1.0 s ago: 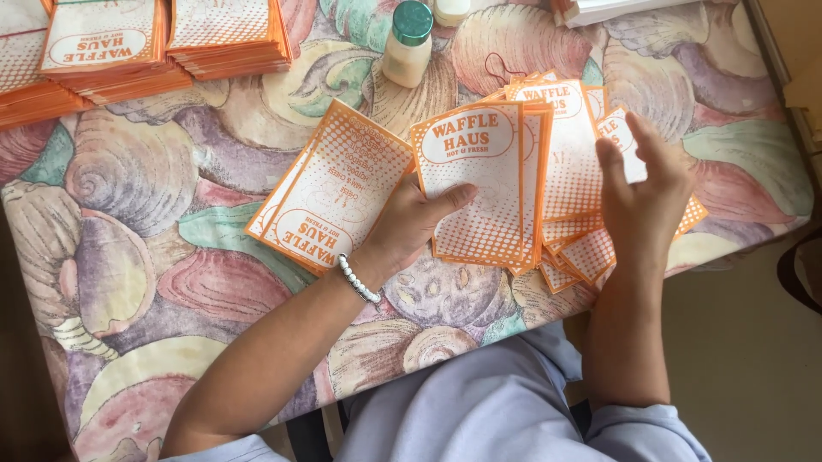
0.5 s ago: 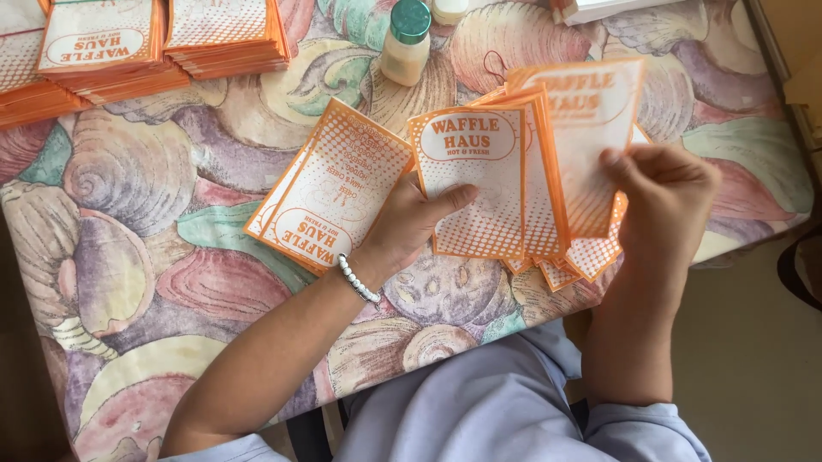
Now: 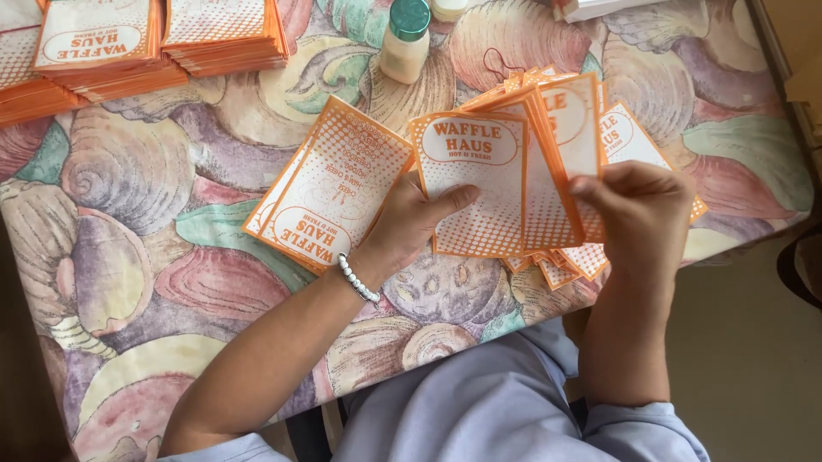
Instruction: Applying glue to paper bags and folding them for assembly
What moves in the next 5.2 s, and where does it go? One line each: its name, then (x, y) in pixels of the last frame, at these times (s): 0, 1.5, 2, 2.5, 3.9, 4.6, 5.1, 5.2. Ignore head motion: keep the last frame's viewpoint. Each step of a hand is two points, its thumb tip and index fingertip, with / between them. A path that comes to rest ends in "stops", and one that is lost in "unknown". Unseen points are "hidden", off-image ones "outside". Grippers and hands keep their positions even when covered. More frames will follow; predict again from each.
stack of Waffle Haus paper bags: (483, 184) (486, 187) (484, 187) (488, 185) (482, 170) (520, 157) (527, 152) (532, 149)
orange and white paper bag: hidden (575, 126) (586, 132) (570, 143) hidden hidden hidden hidden
orange and white paper bag: (635, 154) (635, 154) (635, 154) (635, 154) (635, 154) (657, 179) (645, 173) (682, 148)
left hand: (476, 193)/(479, 168) (478, 198)/(484, 178) (478, 198)/(482, 177) (478, 197)/(484, 177) (487, 180)/(473, 176) (500, 199)/(462, 173) (502, 199)/(475, 161) (501, 203)/(477, 163)
right hand: (573, 178)/(594, 177) (616, 132)/(630, 112) (603, 149)/(613, 143) (574, 175)/(591, 153) (515, 203)/(551, 127) (607, 123)/(618, 151) (553, 148)/(591, 142) (587, 173)/(615, 119)

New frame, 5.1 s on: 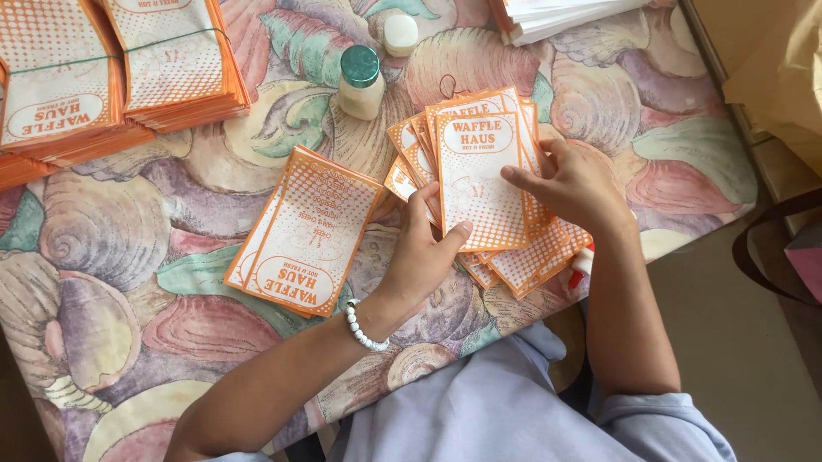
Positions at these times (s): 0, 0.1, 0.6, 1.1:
orange and white paper bag: (552, 241) (575, 225) stops
left hand: (465, 224)/(438, 188) (465, 228)/(441, 189) (465, 237)/(444, 188) (379, 215)/(371, 189)
right hand: (508, 172)/(545, 160) (541, 193)/(565, 138) (642, 234)/(620, 197) (609, 221)/(627, 149)

